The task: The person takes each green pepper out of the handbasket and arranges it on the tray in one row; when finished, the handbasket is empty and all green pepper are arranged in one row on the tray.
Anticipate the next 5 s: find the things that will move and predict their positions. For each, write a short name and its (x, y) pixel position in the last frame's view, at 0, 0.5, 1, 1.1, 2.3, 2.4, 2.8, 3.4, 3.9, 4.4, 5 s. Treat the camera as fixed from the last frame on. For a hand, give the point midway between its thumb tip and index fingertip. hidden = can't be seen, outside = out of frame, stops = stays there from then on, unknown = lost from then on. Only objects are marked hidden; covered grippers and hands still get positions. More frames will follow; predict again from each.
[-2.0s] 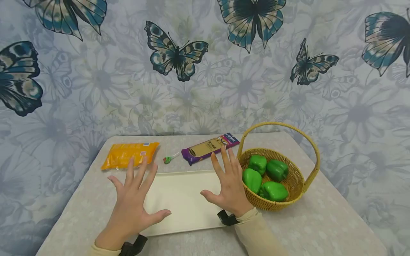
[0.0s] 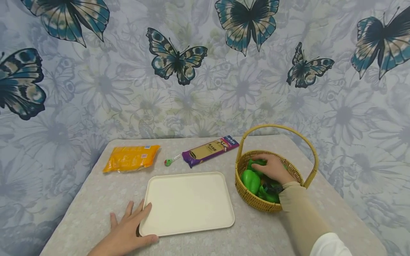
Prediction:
green bell pepper: (256, 166) (256, 166) (256, 166) (255, 166) (254, 162) (255, 160) (249, 156) (181, 176) (158, 180) stops
right hand: (246, 162) (248, 165) (249, 163) (249, 162) (249, 158) (249, 155) (243, 151) (177, 171) (150, 175) (147, 176) (178, 163)

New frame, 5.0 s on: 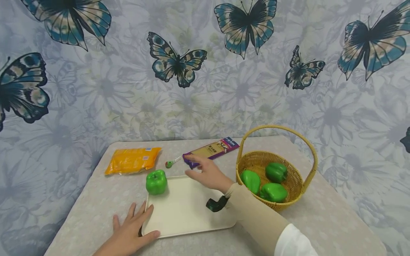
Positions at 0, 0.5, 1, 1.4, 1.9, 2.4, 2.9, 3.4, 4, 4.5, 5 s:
green bell pepper: (250, 181) (250, 181) (249, 181) (248, 177) (251, 167) (248, 169) (248, 167) (240, 162) (180, 180) stops
right hand: (180, 165) (236, 159) (236, 170) (240, 164) (245, 157) (241, 161) (241, 160) (233, 157) (172, 176) stops

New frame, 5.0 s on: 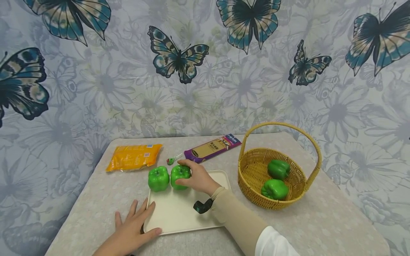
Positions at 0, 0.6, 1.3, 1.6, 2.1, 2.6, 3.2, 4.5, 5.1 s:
green bell pepper: (275, 189) (275, 189) (275, 189) (275, 189) (275, 189) (276, 193) (267, 184) (263, 178) (261, 177)
right hand: (171, 172) (172, 172) (241, 153) (250, 162) (252, 170) (254, 175) (247, 165) stops

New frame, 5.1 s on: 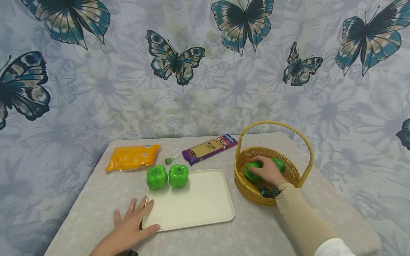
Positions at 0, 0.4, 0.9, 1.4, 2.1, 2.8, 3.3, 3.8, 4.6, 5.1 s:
green bell pepper: (254, 171) (254, 171) (251, 171) (250, 171) (251, 169) (243, 157) (205, 174) (198, 175) stops
right hand: (243, 164) (244, 164) (248, 159) (248, 158) (243, 162) (237, 152) (199, 170) (191, 171) (193, 168) (239, 150)

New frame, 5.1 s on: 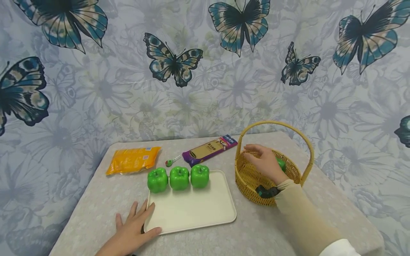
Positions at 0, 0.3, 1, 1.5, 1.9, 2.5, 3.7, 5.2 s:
dark green bell pepper: (280, 166) (280, 166) (265, 170) (261, 169) (259, 169) (260, 169) (266, 166) (217, 172)
right hand: (239, 151) (264, 150) (257, 164) (255, 164) (252, 165) (256, 162) (255, 160) (210, 165)

